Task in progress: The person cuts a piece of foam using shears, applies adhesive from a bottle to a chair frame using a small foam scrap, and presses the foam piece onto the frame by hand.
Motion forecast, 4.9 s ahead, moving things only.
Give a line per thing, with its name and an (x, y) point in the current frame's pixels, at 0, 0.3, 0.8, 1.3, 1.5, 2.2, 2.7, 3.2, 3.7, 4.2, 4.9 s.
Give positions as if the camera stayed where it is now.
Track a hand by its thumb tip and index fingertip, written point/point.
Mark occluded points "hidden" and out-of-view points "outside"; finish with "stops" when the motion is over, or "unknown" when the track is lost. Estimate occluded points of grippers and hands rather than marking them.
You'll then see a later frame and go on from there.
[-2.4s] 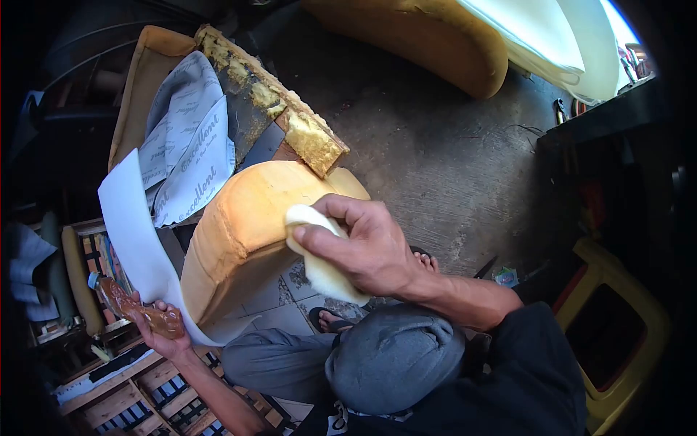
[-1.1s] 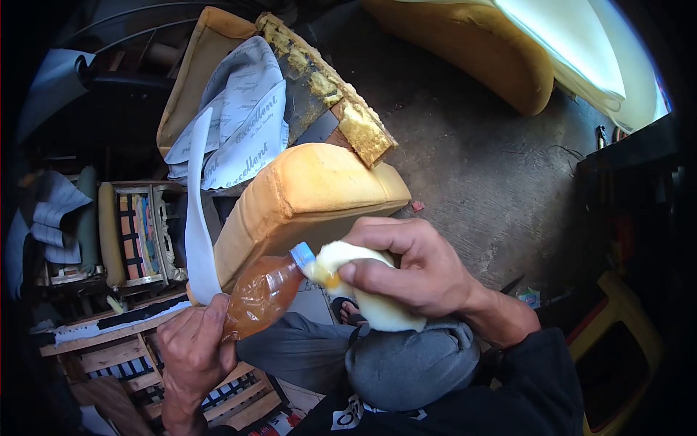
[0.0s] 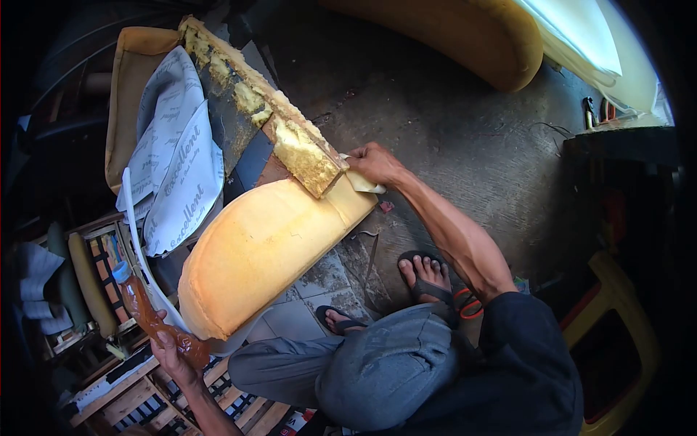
plastic bottle of amber glue with blue cap: (150, 316) (151, 319) (153, 324) (154, 328) (153, 327) (165, 355) (150, 333) (149, 321) (149, 318) (151, 323) (150, 354)
small pale yellow foam scrap: (363, 181) (354, 186) (283, 170) (200, 261) (206, 330) (177, 343) (175, 411) (286, 183) (212, 224) (224, 331) (271, 312)
long white foam sheet: (138, 251) (139, 254) (142, 265) (143, 275) (141, 280) (117, 328) (117, 328) (142, 261) (144, 252) (145, 261) (144, 312)
left hand: (159, 325)/(159, 308) (158, 326)/(158, 308) (160, 332)/(160, 312) (159, 336)/(159, 315) (155, 335)/(156, 314) (184, 382)/(157, 364) (164, 359)/(146, 346) (145, 330)/(155, 312) (146, 330)/(155, 311) (147, 332)/(154, 312) (164, 382)/(156, 343)
right hand: (343, 162)/(345, 161) (326, 162)/(325, 164) (279, 166)/(286, 151) (199, 269)/(193, 242) (256, 352)/(196, 350) (132, 331)/(144, 293) (131, 394)/(141, 365) (263, 165)/(278, 151) (201, 219)/(202, 203) (253, 335)/(200, 334) (307, 321)/(259, 328)

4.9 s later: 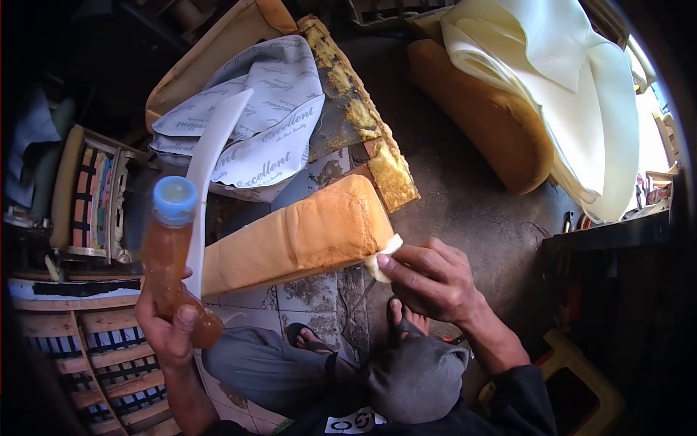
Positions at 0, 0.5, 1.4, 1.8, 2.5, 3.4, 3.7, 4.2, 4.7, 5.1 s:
plastic bottle of amber glue with blue cap: (172, 270) (269, 320) (177, 306) (173, 312) (237, 331) (256, 336) (256, 337) (251, 346) (248, 348) (256, 347)
small pale yellow foam scrap: (383, 259) (383, 297) (378, 237) (393, 238) (417, 277) (381, 243) (396, 243) (390, 263) (404, 251) (396, 227)
left hand: (185, 310)/(176, 266) (241, 357)/(241, 329) (203, 348)/(172, 327) (209, 348)/(178, 326) (247, 371)/(228, 343) (266, 371)/(257, 347) (267, 369)/(257, 347) (269, 376)/(256, 353) (263, 376)/(249, 354) (269, 378)/(252, 352)
right hand: (399, 278)/(383, 264) (393, 292)/(383, 271) (411, 258)/(397, 249) (417, 264)/(404, 253) (422, 273)/(417, 255) (413, 266)/(405, 256) (408, 256)/(400, 245) (401, 250)/(396, 245) (410, 237)/(409, 235) (394, 212)/(390, 213)

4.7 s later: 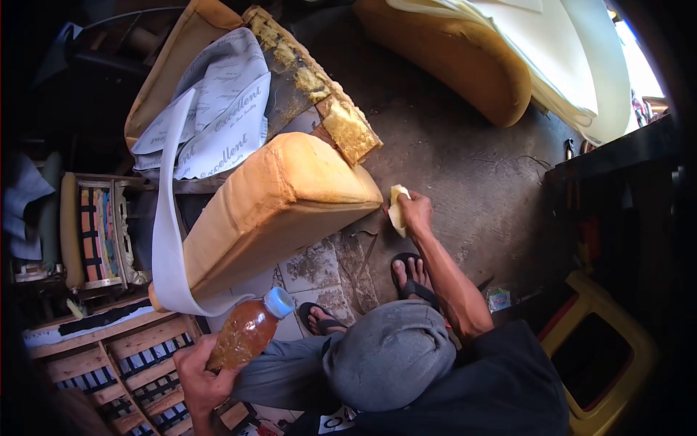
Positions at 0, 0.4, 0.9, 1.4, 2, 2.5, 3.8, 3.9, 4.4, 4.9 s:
plastic bottle of amber glue with blue cap: (246, 332) (255, 331) (364, 254) (369, 259) stops
small pale yellow foam scrap: (397, 209) (383, 186) (478, 216) stops
long white foam sheet: (168, 218) (168, 218) (168, 218) (168, 218) (204, 216) (290, 248) (289, 231) (286, 224) (297, 217) (302, 220)
left hand: (247, 355)/(229, 334) (255, 357)/(236, 332) (351, 271)/(345, 267) (159, 271)/(129, 254) (89, 276)/(87, 256) (348, 179)/(298, 118) (307, 123)/(322, 137) (289, 113)/(303, 126) (295, 115)/(318, 123) (296, 110)/(316, 125)
right hand: (397, 192)/(397, 191) (372, 169)/(371, 172) (463, 203)/(478, 186) (177, 85)/(219, 47) (469, 52)/outside (418, 164)/(415, 161) (383, 179)/(387, 178) (382, 178)/(386, 177) (387, 174)/(392, 174) (399, 180)/(404, 179)

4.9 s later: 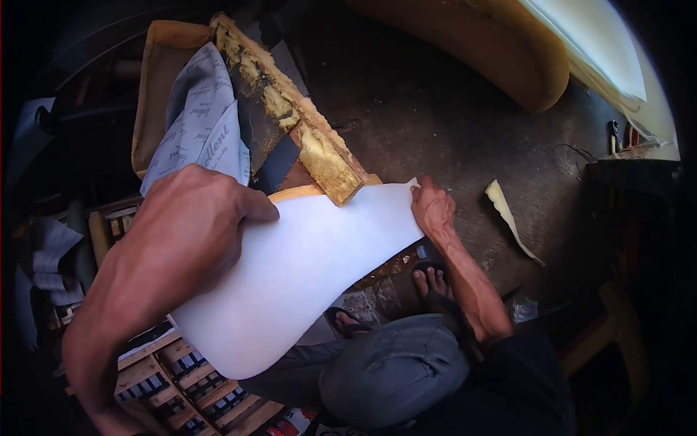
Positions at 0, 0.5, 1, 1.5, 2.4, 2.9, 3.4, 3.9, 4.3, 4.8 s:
long white foam sheet: (300, 259) (288, 254) (300, 256) (286, 252) (287, 240) (283, 239) (286, 238) (286, 235) (272, 236) (272, 243)
left hand: (225, 209)/(261, 206) (207, 203)/(233, 196) (314, 191)/(292, 181) (273, 181)/(275, 177) (252, 185)/(227, 196) (251, 186)/(232, 193) (245, 185)/(228, 194) (248, 174)/(227, 170) (343, 241)/(306, 196) (341, 257)/(311, 201)
right hand: (412, 186)/(419, 183) (414, 182)/(421, 173) (353, 195)/(356, 192) (350, 171)/(349, 165) (392, 172)/(398, 173) (392, 181)/(393, 181) (403, 183)/(414, 165) (379, 178)/(384, 177) (356, 161)/(355, 173) (360, 220)/(357, 178)

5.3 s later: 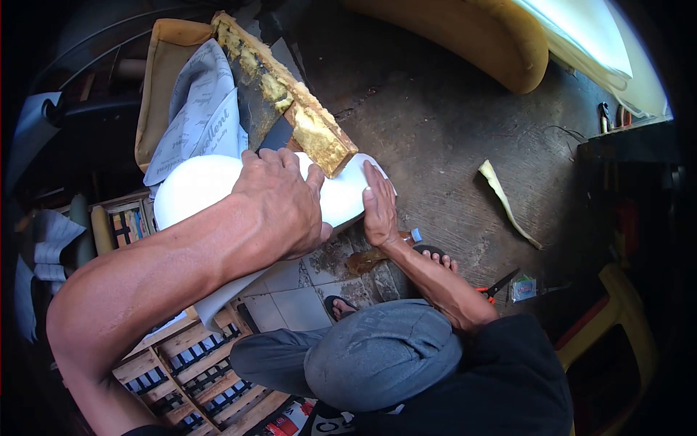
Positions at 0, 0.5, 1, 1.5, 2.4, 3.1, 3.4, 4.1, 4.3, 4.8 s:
long white foam sheet: (256, 213) (270, 210) (225, 233) (210, 241) (165, 269) (238, 207) (246, 196) (189, 250) (173, 260) (65, 298)
orange-handled shears: (491, 291) (491, 291) (491, 291) (491, 291) (491, 291) (491, 291) (491, 291) (491, 291) (491, 290) (512, 290)
left hand: (322, 225)/(303, 168) (265, 260)/(253, 185) (248, 296)/(183, 211) (176, 326)/(170, 208) (119, 200)/(124, 210) (272, 346)/(244, 265) (242, 271)/(269, 237) (208, 286)/(188, 258) (182, 293)/(181, 276) (157, 321)/(166, 297)
right hand: (366, 189)/(369, 162) (329, 234)/(340, 181) (265, 239)/(247, 167) (261, 227)/(250, 159) (195, 268)/(182, 185) (368, 232)/(386, 178) (363, 227)/(382, 180) (467, 299)/(492, 289) (472, 297)/(497, 290) (496, 293)/(520, 291)

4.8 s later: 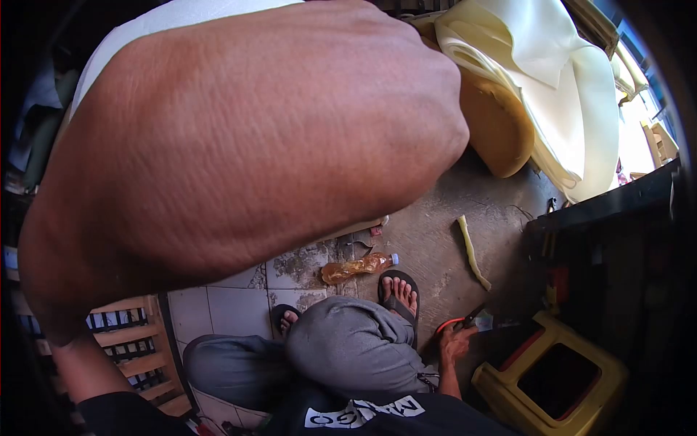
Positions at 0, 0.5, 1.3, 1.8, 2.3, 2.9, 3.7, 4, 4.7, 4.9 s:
long white foam sheet: (163, 22) (254, 157) (239, 187) (226, 185) (256, 178) (267, 147) (284, 62) (233, 180) (288, 163) (301, 160)
orange-handled shears: (463, 320) (470, 292) (459, 282) stops
left hand: (356, 147)/(378, 137) (267, 202)/(285, 171) (215, 230)/(223, 194) (185, 224)/(193, 194) (190, 236)/(209, 202) (180, 149)/(184, 143) (105, 22)/(133, 14) (142, 184)/(145, 180) (184, 189)/(182, 184) (191, 187)/(190, 183)
right hand: (448, 324)/(469, 324) (459, 302)/(477, 286) (314, 224)/(276, 148) (290, 229)/(233, 171) (293, 249)/(227, 171) (289, 71)/(307, 59) (274, 49)/(275, 70) (236, 145)/(247, 95) (373, 108)/(359, 91) (406, 114)/(374, 101)

